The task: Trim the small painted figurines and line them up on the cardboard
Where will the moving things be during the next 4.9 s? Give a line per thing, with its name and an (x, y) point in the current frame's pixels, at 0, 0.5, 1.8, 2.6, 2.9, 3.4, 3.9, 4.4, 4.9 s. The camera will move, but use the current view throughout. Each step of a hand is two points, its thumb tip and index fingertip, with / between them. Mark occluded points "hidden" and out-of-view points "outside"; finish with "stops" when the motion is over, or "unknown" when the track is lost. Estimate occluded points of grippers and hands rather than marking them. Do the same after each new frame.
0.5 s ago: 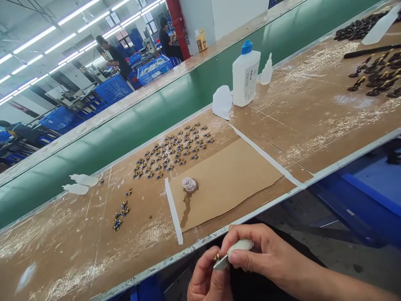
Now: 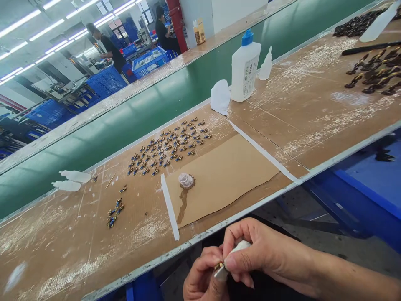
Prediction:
white-handled craft knife: (236, 251) (237, 252) (222, 249) (234, 239) (232, 223) (225, 244) (227, 245) (238, 205) (236, 155)
small gold and blue figurine: (219, 266) (218, 267) (218, 272) (214, 250) (195, 246) (206, 258) (209, 266) (203, 256) (179, 176)
left hand: (223, 273)/(215, 262) (219, 275)/(213, 265) (220, 277)/(213, 270) (210, 255)/(204, 250) (195, 251)/(192, 247) (210, 265)/(200, 254) (212, 272)/(203, 261) (204, 263)/(197, 255) (180, 175)/(172, 176)
right hand: (227, 269)/(233, 262) (230, 271)/(237, 268) (229, 246)/(238, 250) (225, 232)/(225, 238) (222, 221)/(226, 232) (217, 253)/(223, 259) (220, 257)/(226, 261) (232, 202)/(232, 208) (240, 149)/(237, 145)

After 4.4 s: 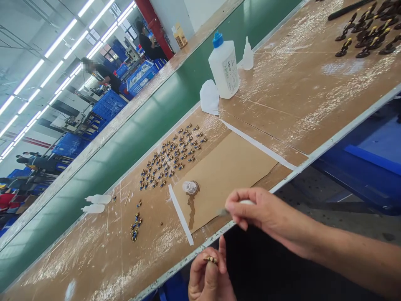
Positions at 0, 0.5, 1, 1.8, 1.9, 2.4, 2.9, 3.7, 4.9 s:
white-handled craft knife: (242, 204) (234, 153) (234, 153) (235, 153) (235, 153) (238, 152) stops
small gold and blue figurine: (211, 259) (181, 186) (185, 181) (187, 181) (188, 181) (156, 214) (144, 242) (134, 265) (129, 282)
left hand: (211, 265)/(206, 258) (180, 186)/(176, 187) (187, 180)/(182, 185) (188, 180)/(184, 185) (189, 180)/(184, 184) (158, 215)/(151, 216) (143, 244)/(138, 246) (130, 272)/(129, 267) (124, 291)/(123, 286)
right hand: (228, 205)/(231, 210) (234, 149)/(231, 145) (238, 145)/(235, 145) (238, 143)/(236, 145) (240, 143)/(236, 145) (243, 140)/(237, 142) (213, 208)/(200, 208) (162, 225)/(164, 223) (160, 233)/(160, 227)

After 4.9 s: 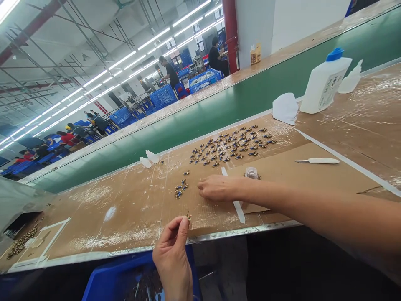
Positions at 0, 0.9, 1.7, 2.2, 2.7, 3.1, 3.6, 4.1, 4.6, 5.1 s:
small gold and blue figurine: (189, 217) (185, 216) (191, 207) (211, 192) (252, 165) (258, 163) (259, 163) (255, 162) (202, 193) (202, 194)
left hand: (187, 219)/(181, 218) (183, 219)/(177, 218) (191, 209)/(186, 207) (210, 193)/(203, 192) (256, 164)/(246, 167) (262, 162)/(252, 166) (264, 163)/(255, 167) (259, 162)/(247, 165) (205, 194)/(196, 195) (203, 193)/(197, 195)
right hand: (207, 200)/(206, 196) (214, 192)/(206, 190) (220, 211)/(207, 205) (315, 164)/(305, 159) (308, 159)/(297, 155) (312, 158)/(300, 154) (312, 158)/(302, 153) (319, 156)/(308, 150) (311, 161)/(307, 153) (308, 164)/(303, 155)

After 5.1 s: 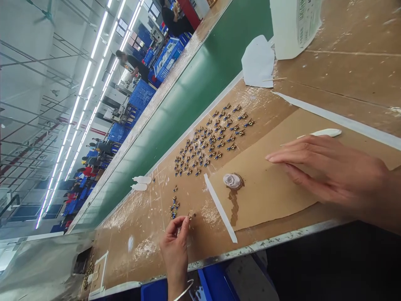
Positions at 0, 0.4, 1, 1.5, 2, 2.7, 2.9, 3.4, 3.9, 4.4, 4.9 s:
left hand: (189, 219)/(186, 219) (183, 222)/(181, 221) (183, 227)/(182, 224) (169, 228)/(172, 226) (91, 278)/(101, 272) (185, 222)/(184, 221) (184, 220)/(182, 219) (168, 225)/(171, 221) (189, 222)/(188, 219) (189, 216)/(188, 218) (190, 217)/(188, 218)
right hand: (286, 167)/(273, 162) (210, 237)/(196, 221) (211, 235)/(202, 234) (214, 242)/(199, 225) (204, 243)/(196, 229) (320, 185)/(314, 193) (261, 240)/(243, 246) (208, 239)/(197, 231) (247, 252)/(230, 260) (307, 178)/(304, 187) (311, 176)/(306, 186)

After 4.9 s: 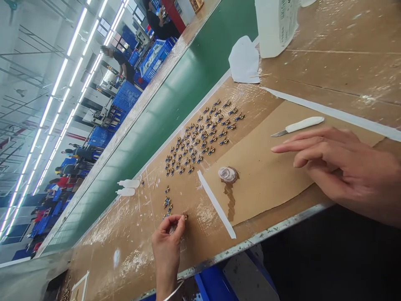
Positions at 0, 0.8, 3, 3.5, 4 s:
small gold and blue figurine: (185, 217) (186, 216) hidden (262, 297) hidden
right hand: (305, 159)/(302, 169) (304, 160)/(299, 169) (278, 275)/(265, 279) (281, 293)/(269, 292) (295, 215)/(280, 211)

